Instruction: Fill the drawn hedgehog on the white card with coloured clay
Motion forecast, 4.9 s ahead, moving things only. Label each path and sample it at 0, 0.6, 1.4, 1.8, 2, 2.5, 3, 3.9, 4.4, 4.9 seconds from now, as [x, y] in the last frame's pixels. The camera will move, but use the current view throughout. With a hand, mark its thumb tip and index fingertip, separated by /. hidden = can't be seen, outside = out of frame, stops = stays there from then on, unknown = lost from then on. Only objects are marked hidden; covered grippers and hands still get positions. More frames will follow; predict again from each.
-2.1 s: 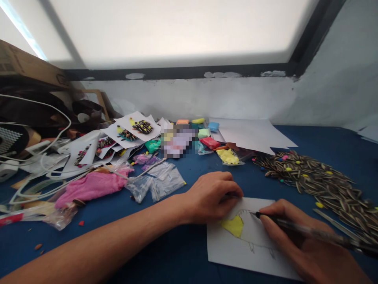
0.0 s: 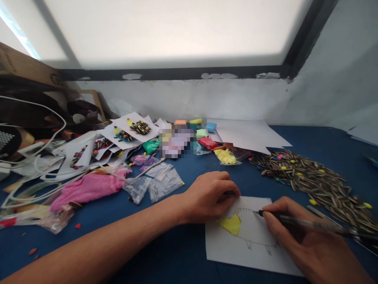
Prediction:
black pen with clear barrel: [317, 225] [320, 223] [323, 229] [323, 231] [326, 227] [325, 229] [326, 229] [327, 229] [326, 237] [309, 236]
right hand: [263, 213]/[264, 220] [268, 211]/[271, 221] [265, 215]/[268, 222] [267, 216]/[269, 224] [270, 214]/[274, 222] [269, 215]/[271, 223] [272, 214]/[276, 227] [272, 215]/[277, 227] [270, 220]/[270, 229] [253, 219]/[251, 222]

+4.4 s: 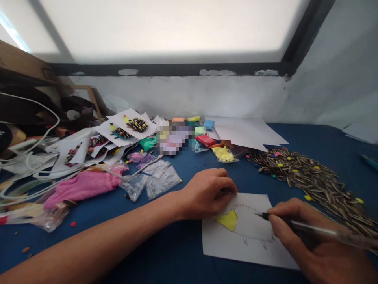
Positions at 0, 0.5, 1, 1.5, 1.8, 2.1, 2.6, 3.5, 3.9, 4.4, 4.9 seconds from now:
black pen with clear barrel: [320, 231] [303, 230] [304, 231] [304, 231] [304, 233] [303, 234] [305, 229] [305, 231] [307, 228] [307, 231] [307, 232]
right hand: [266, 216]/[266, 224] [250, 214]/[248, 217] [249, 215]/[248, 219] [252, 215]/[249, 219] [248, 218]/[246, 220] [249, 217]/[246, 222] [254, 214]/[253, 218] [251, 215]/[252, 221] [255, 214]/[255, 217] [253, 214]/[253, 216] [256, 215]/[256, 221]

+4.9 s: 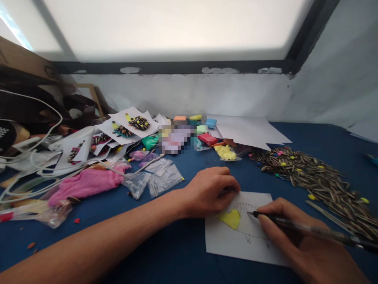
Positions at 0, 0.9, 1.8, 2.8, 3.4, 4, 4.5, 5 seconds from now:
black pen with clear barrel: [313, 231] [314, 228] [318, 227] [321, 226] [321, 230] [314, 238] [313, 239] [314, 235]
right hand: [260, 214]/[260, 219] [262, 216]/[262, 220] [263, 211]/[266, 218] [266, 211]/[269, 219] [267, 214]/[270, 223] [254, 218]/[251, 221] [254, 219]/[253, 224] [257, 216]/[258, 221]

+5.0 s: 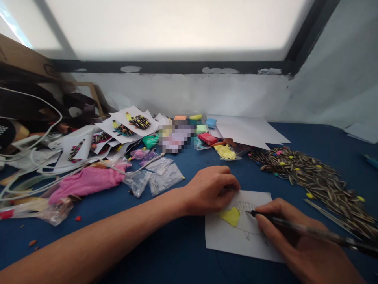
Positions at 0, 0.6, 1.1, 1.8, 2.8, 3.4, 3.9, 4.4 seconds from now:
black pen with clear barrel: [312, 232] [315, 230] [317, 229] [318, 230] [330, 234] [331, 233] [331, 230] [331, 230]
right hand: [257, 214]/[257, 219] [261, 216]/[263, 222] [261, 213]/[262, 221] [262, 214]/[263, 221] [263, 214]/[266, 223] [267, 217]/[269, 225] stops

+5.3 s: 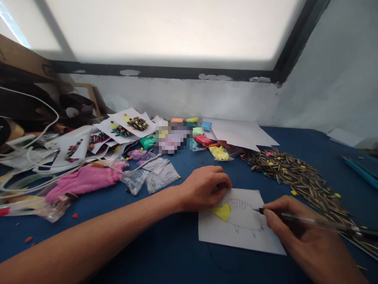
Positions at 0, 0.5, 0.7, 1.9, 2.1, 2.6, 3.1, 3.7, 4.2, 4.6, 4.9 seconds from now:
black pen with clear barrel: [316, 223] [312, 223] [312, 223] [314, 222] [314, 223] [315, 223] [317, 221] [317, 222] [317, 223] [315, 229] [304, 233]
right hand: [262, 210]/[264, 218] [257, 210]/[257, 214] [258, 209]/[260, 216] [260, 209]/[262, 216] [262, 210]/[264, 219] [260, 210]/[262, 218] [264, 208]/[268, 218] [263, 209]/[266, 218] [264, 209]/[267, 218] [261, 213]/[261, 218] [246, 214]/[246, 220]

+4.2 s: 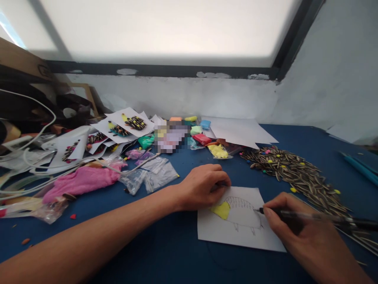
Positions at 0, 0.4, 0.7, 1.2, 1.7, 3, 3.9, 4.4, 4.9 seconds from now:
black pen with clear barrel: [317, 219] [315, 226] [303, 230] [296, 225] [297, 225] [298, 230] stops
right hand: [263, 206]/[267, 216] [260, 210]/[261, 216] [246, 212]/[245, 218] [241, 211]/[242, 218] [243, 212]/[242, 217] [242, 214]/[242, 223] [241, 217]/[241, 226] stops

